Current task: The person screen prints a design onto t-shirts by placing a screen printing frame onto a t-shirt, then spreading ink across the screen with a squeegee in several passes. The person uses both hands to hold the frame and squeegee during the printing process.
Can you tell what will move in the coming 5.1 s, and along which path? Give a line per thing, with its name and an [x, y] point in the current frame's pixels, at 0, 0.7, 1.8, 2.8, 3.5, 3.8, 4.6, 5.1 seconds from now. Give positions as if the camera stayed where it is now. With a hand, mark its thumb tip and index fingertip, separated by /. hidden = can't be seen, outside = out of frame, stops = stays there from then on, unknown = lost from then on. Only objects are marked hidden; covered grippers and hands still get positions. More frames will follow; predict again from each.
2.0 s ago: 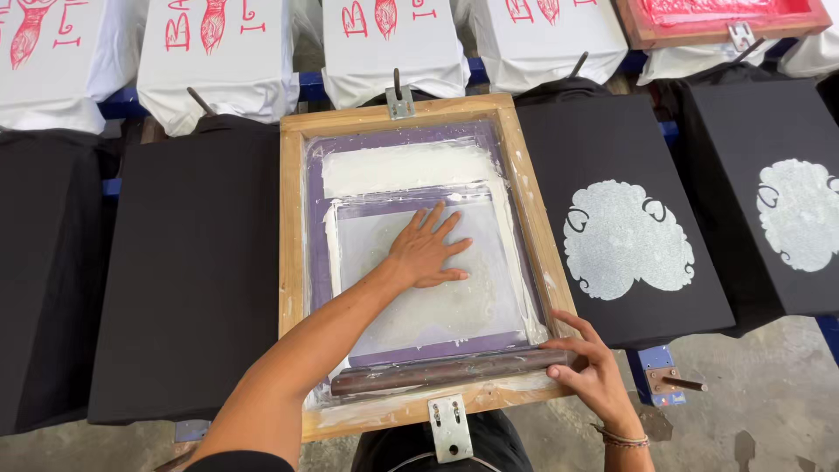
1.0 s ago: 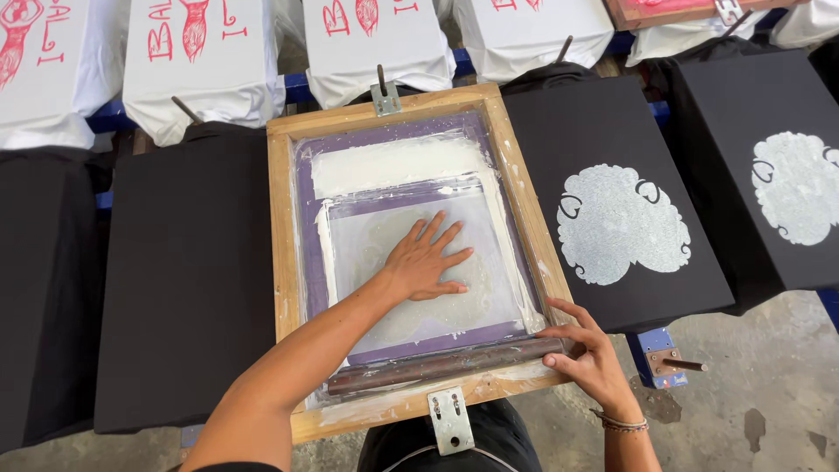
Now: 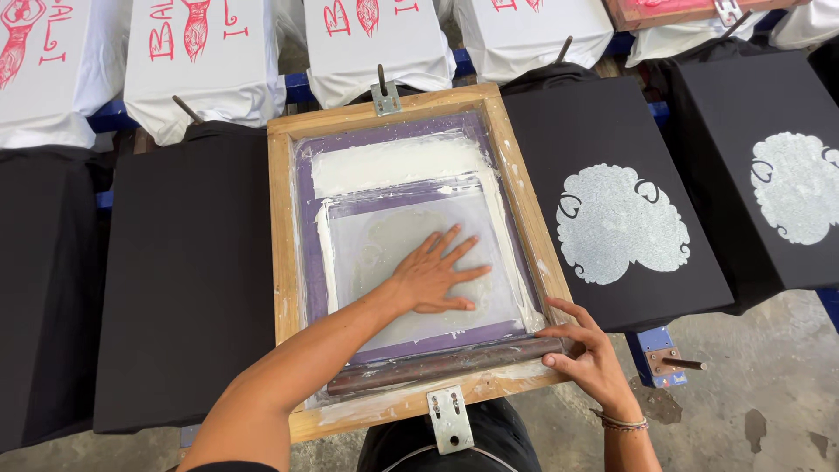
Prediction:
left hand: [476, 308]/[489, 267] [439, 308]/[450, 266] [370, 287]/[355, 241] [390, 264]/[378, 225] [384, 296]/[380, 250] [384, 297]/[381, 254] [367, 313]/[365, 265] [362, 327]/[360, 285]

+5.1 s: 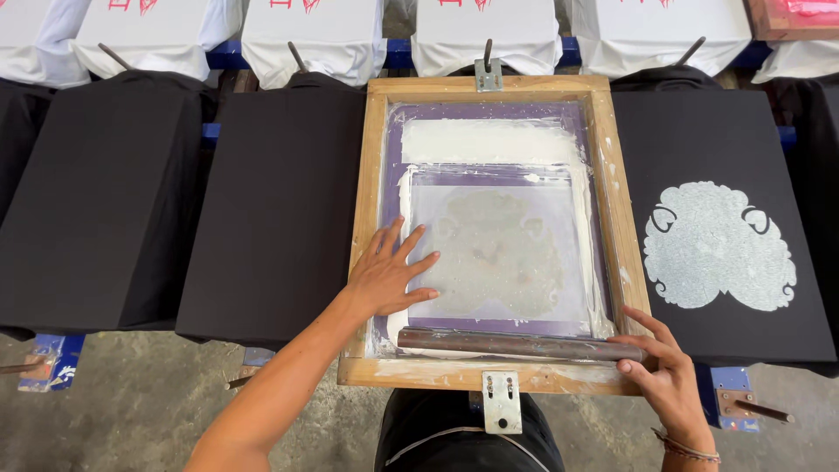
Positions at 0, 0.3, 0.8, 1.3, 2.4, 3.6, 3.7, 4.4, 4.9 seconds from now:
wooden screen printing frame with purple mesh and white ink: [493, 226] [491, 225] [492, 226] [492, 224] [496, 224] [495, 230] [495, 228] [488, 231] [466, 239]
dark wooden squeegee with white ink: [520, 345] [521, 344] [519, 346] [519, 344] [518, 345] [520, 349] [519, 348] [518, 348] [499, 346]
left hand: [437, 294]/[438, 254] [445, 285]/[446, 244] [410, 296]/[435, 272] [400, 301]/[442, 291] [484, 301]/[520, 306] [481, 285]/[515, 273] [479, 269]/[517, 253] [428, 241]/[432, 211] [343, 302]/[343, 309]
right hand: [616, 360]/[609, 344] [617, 360]/[609, 344] [616, 359]/[609, 344] [617, 359]/[610, 343] [619, 360]/[613, 341] [622, 364]/[615, 347] [622, 363]/[615, 346] [614, 365]/[610, 344] [490, 354]/[467, 332]

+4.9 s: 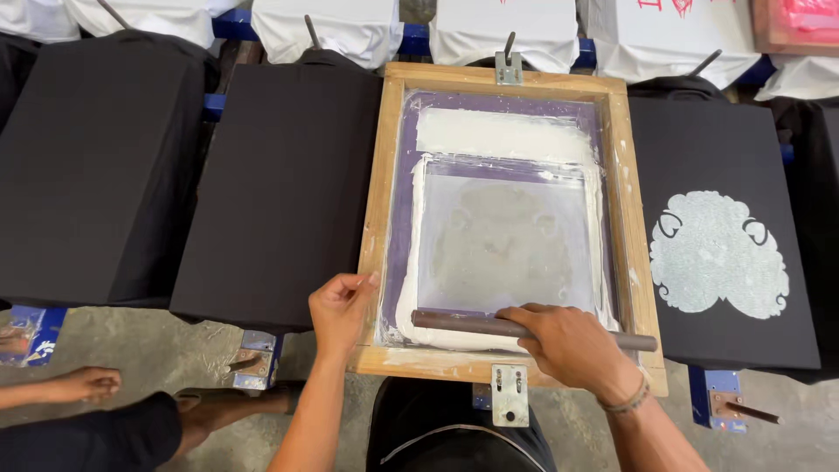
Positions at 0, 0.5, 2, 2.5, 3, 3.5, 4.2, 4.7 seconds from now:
wooden screen printing frame with purple mesh and white ink: [505, 220] [501, 218] [497, 233] [523, 250] [524, 255] [490, 244] [452, 232] [258, 251]
dark wooden squeegee with white ink: [532, 329] [525, 342] [541, 346] [559, 360] [560, 365] [534, 357] [528, 329] [416, 320]
left hand: [375, 276]/[373, 284] [373, 291]/[364, 299] [311, 406]/[317, 397] [322, 422]/[324, 450] [327, 427]/[318, 411] [246, 394]/[256, 428] [272, 339]/[273, 340] [75, 358]/[105, 351]
right hand: [524, 336]/[498, 314] [518, 346]/[493, 327] [611, 368]/[620, 342] [646, 385]/[641, 356] [649, 389]/[647, 363] [623, 380]/[620, 349] [609, 348]/[612, 305] unknown

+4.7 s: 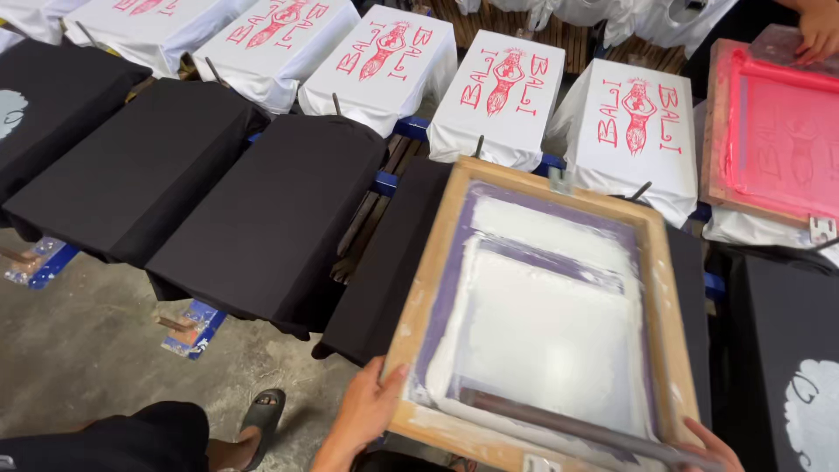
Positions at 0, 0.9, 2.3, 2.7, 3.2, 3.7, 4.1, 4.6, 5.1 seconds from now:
wooden screen printing frame with purple mesh and white ink: [548, 321] [389, 232] [725, 338] [728, 319] [744, 296] [755, 289] stops
dark wooden squeegee with white ink: [604, 418] [404, 328] [736, 443] [745, 433] [755, 421] [741, 399] [719, 281] [717, 263] [723, 409]
left hand: [404, 369]/[403, 370] [271, 269]/[279, 279] [602, 386]/[565, 375] [592, 382]/[566, 360] [602, 365]/[577, 348] [684, 389]/[672, 363] [664, 277]/[652, 261] [662, 259]/[653, 243] [637, 378]/[652, 372]

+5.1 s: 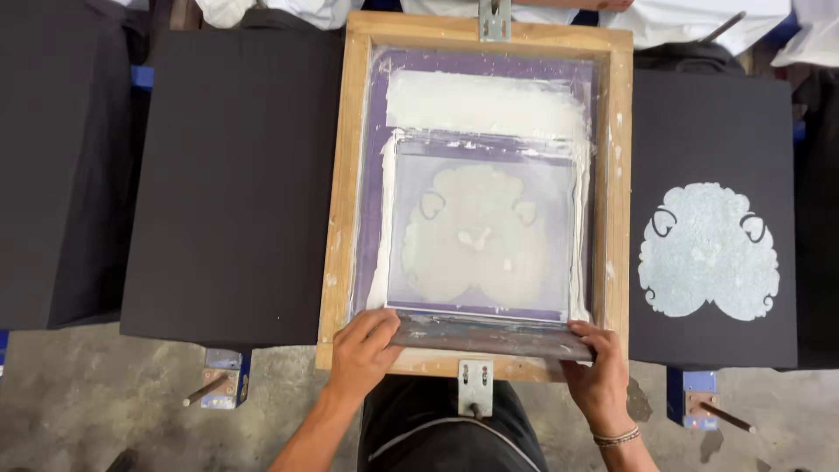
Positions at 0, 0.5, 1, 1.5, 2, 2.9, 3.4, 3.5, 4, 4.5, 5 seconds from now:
wooden screen printing frame with purple mesh and white ink: [481, 190] [477, 233] [477, 244] [497, 256] [470, 262] [462, 242] [440, 233] [439, 234] [438, 236] [453, 233] [458, 209]
dark wooden squeegee with white ink: [488, 337] [494, 358] [488, 372] [519, 389] [480, 368] [476, 350] [455, 383] [456, 348] [454, 383] [480, 355] [481, 325]
left hand: [391, 329]/[395, 327] [332, 262]/[312, 240] [344, 216]/[320, 224] [334, 221]/[307, 230] [326, 215]/[303, 226] [407, 431]/[394, 445] [449, 424]/[440, 454] [448, 429]/[439, 458] [438, 425]/[423, 454] [310, 325]/[284, 310] [341, 312]/[312, 295]
right hand: [560, 349]/[588, 338] [579, 394]/[585, 362] [583, 406]/[584, 372] [630, 433]/[633, 399] [590, 397]/[585, 370] [550, 382]/[559, 353] [445, 382]/[413, 354] [442, 342]/[409, 320] [457, 375]/[409, 365] [555, 379]/[559, 353] [542, 343]/[557, 320]

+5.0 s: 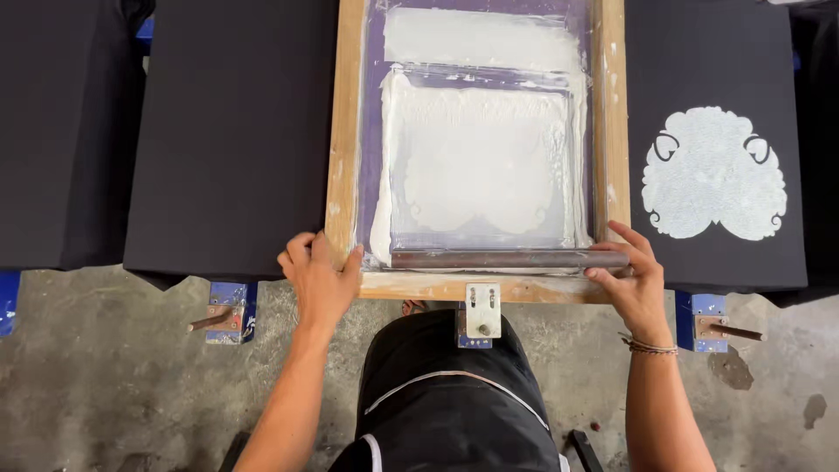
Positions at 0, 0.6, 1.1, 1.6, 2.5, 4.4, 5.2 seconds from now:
wooden screen printing frame with purple mesh and white ink: [480, 138] [498, 85] [498, 85] [498, 85] [501, 129] [458, 128] [443, 109]
dark wooden squeegee with white ink: [510, 260] [520, 17] [518, 152] [512, 201] [538, 245] [476, 226] [472, 225]
left hand: [358, 251]/[326, 234] [452, 31]/[432, 8] [460, 142]/[436, 128] [427, 180]/[430, 175] [378, 99]/[351, 107] [468, 308]/[474, 285] [443, 286]/[417, 317]
right hand: [579, 270]/[594, 247] [579, 58]/[612, 14] [576, 157]/[602, 128] [580, 217]/[602, 180] [639, 264]/[628, 241] [461, 228]/[438, 213] [477, 232]/[443, 214]

